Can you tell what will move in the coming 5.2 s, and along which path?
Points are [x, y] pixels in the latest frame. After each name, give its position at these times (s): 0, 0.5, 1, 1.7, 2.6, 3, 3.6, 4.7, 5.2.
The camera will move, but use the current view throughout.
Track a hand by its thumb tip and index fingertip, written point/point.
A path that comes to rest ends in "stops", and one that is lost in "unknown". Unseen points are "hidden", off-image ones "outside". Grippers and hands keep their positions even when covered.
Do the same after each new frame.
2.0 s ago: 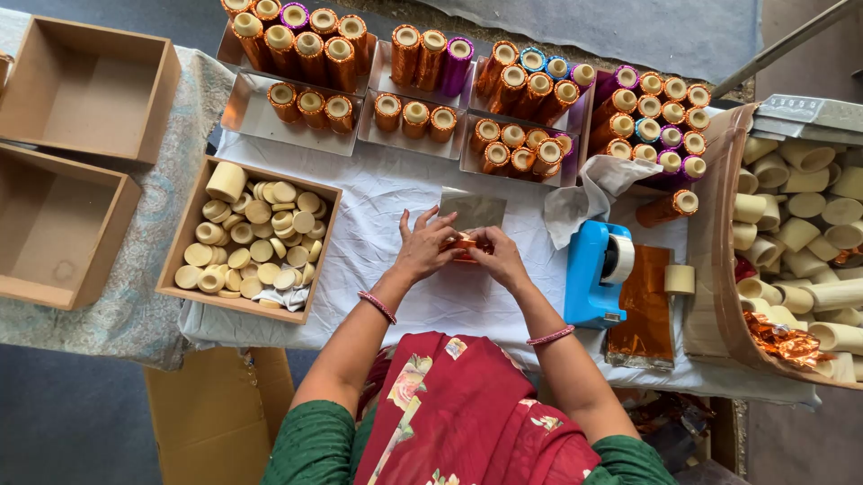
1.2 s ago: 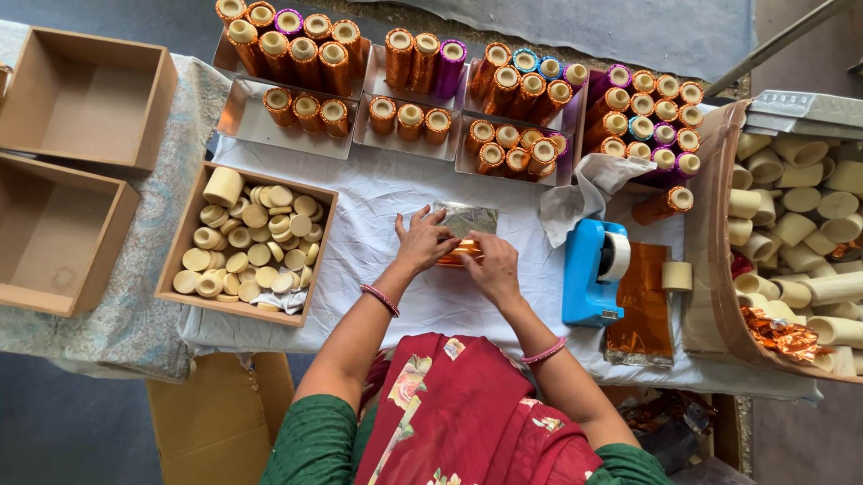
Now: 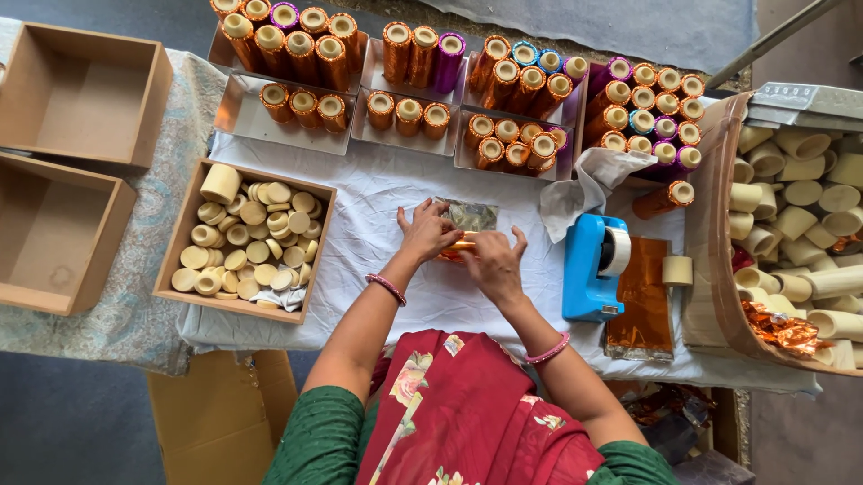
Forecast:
left hand: [462, 236]/[456, 235] [456, 230]/[454, 225] [456, 253]/[453, 235] [459, 260]/[455, 251] [457, 237]/[455, 238] [459, 251]/[452, 241] [452, 258]/[454, 238] stops
right hand: [463, 254]/[469, 239] [467, 252]/[462, 232] [464, 252]/[466, 230] [469, 225]/[461, 209] [473, 261]/[465, 239] [466, 270]/[464, 243] [467, 260]/[469, 238] [468, 230]/[475, 224] [466, 252]/[468, 225]

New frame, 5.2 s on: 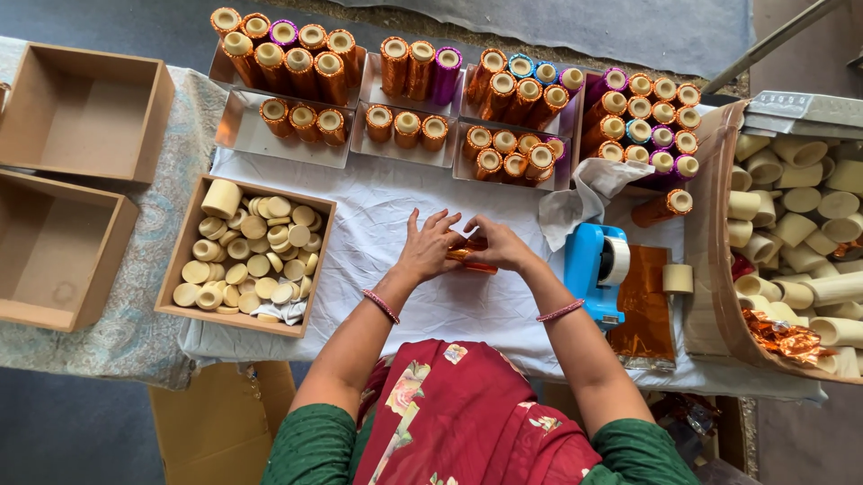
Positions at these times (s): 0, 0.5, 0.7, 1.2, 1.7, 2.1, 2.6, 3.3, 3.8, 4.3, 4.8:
right hand: [467, 257]/[469, 231] [474, 258]/[470, 231] [476, 258]/[468, 241] [472, 253]/[467, 244] [501, 256]/[499, 249] [636, 310]/[630, 307] [622, 307]/[620, 311] [615, 336]/[611, 336] [612, 341]/[609, 341] [612, 340]/[613, 341] [615, 343]/[611, 349]

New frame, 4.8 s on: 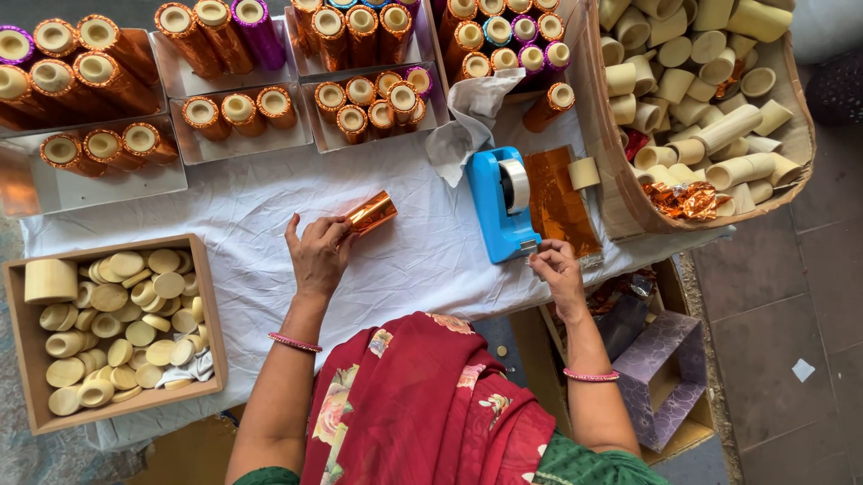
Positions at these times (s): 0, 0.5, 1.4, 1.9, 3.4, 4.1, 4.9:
left hand: [353, 235]/[348, 226] [354, 236]/[348, 226] [355, 236]/[349, 225] [356, 238]/[351, 221] [345, 218]/[348, 214] [345, 214]/[324, 179] [345, 214]/[343, 209]
right hand: [532, 259]/[531, 265] [526, 253]/[527, 257] [529, 255]/[543, 248] [493, 289]/[502, 278] [360, 218]/[353, 214] [359, 214]/[358, 215] [362, 223]/[365, 198]

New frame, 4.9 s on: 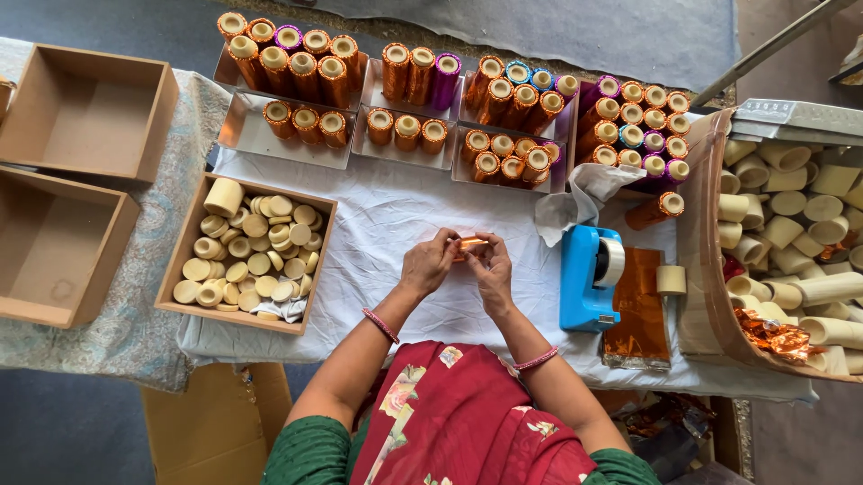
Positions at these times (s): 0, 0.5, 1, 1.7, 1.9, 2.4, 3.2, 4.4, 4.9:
left hand: [457, 241]/[455, 238] [457, 244]/[452, 241] [455, 244]/[454, 241] [457, 239]/[450, 236] [461, 254]/[453, 234] [456, 259]/[450, 234] stops
right hand: [466, 254]/[476, 235] [463, 253]/[473, 223] [464, 246]/[464, 247] [463, 285]/[468, 274] [463, 265]/[480, 224] [464, 256]/[467, 208] [489, 246]/[468, 242] [473, 250]/[472, 250] [470, 252]/[470, 252]

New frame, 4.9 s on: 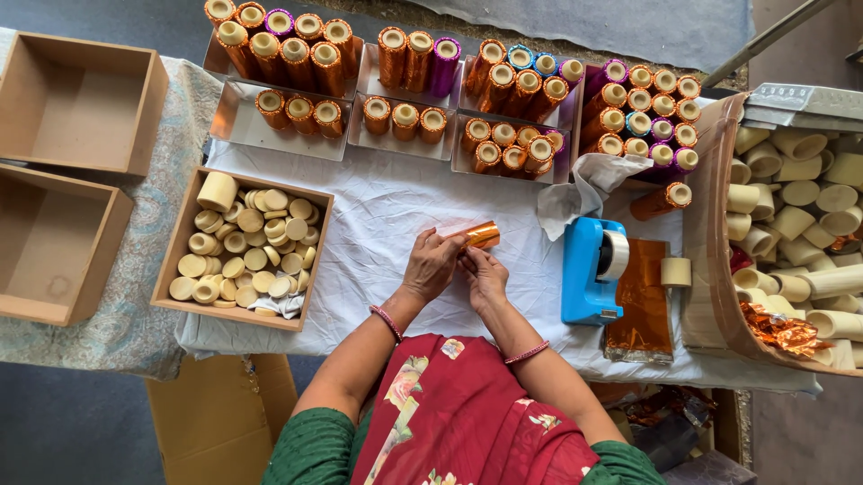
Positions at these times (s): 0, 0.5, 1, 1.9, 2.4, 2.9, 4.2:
tube wrapped in orange foil: [472, 238] [471, 240] [466, 245] [462, 246] [463, 245] [461, 247] [455, 247]
left hand: [456, 255]/[464, 236] [456, 253]/[463, 236] [451, 256]/[464, 226] [463, 254]/[442, 209] [461, 260]/[430, 208] [453, 258]/[420, 219] [453, 258]/[438, 224]
right hand: [473, 248]/[472, 247] [474, 256]/[491, 258] [464, 261]/[466, 244] [464, 268]/[463, 247] [464, 263]/[491, 230] [461, 254]/[487, 225] [465, 252]/[478, 242]

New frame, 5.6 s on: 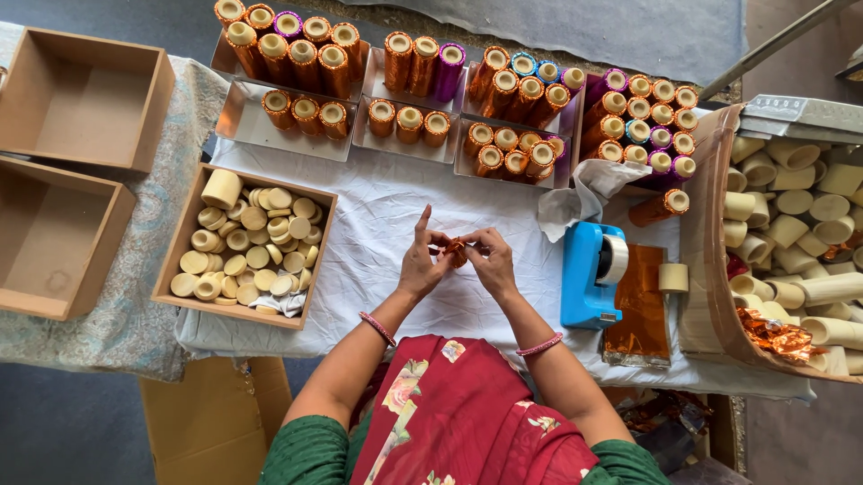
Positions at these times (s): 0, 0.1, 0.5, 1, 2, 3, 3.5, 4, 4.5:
left hand: [452, 253]/[425, 205] [449, 252]/[427, 205] [450, 254]/[433, 204] [451, 258]/[433, 206] [454, 263]/[429, 215] [456, 259]/[430, 212] [458, 258]/[429, 211] [450, 250]/[416, 211] [452, 258]/[435, 221]
right hand: [468, 246]/[462, 239] [462, 245]/[461, 237] [458, 254]/[459, 242] [458, 255]/[473, 241] [460, 261]/[458, 253] [463, 267]/[484, 232] [462, 249]/[483, 233] [457, 261]/[457, 249] [460, 255]/[462, 248]

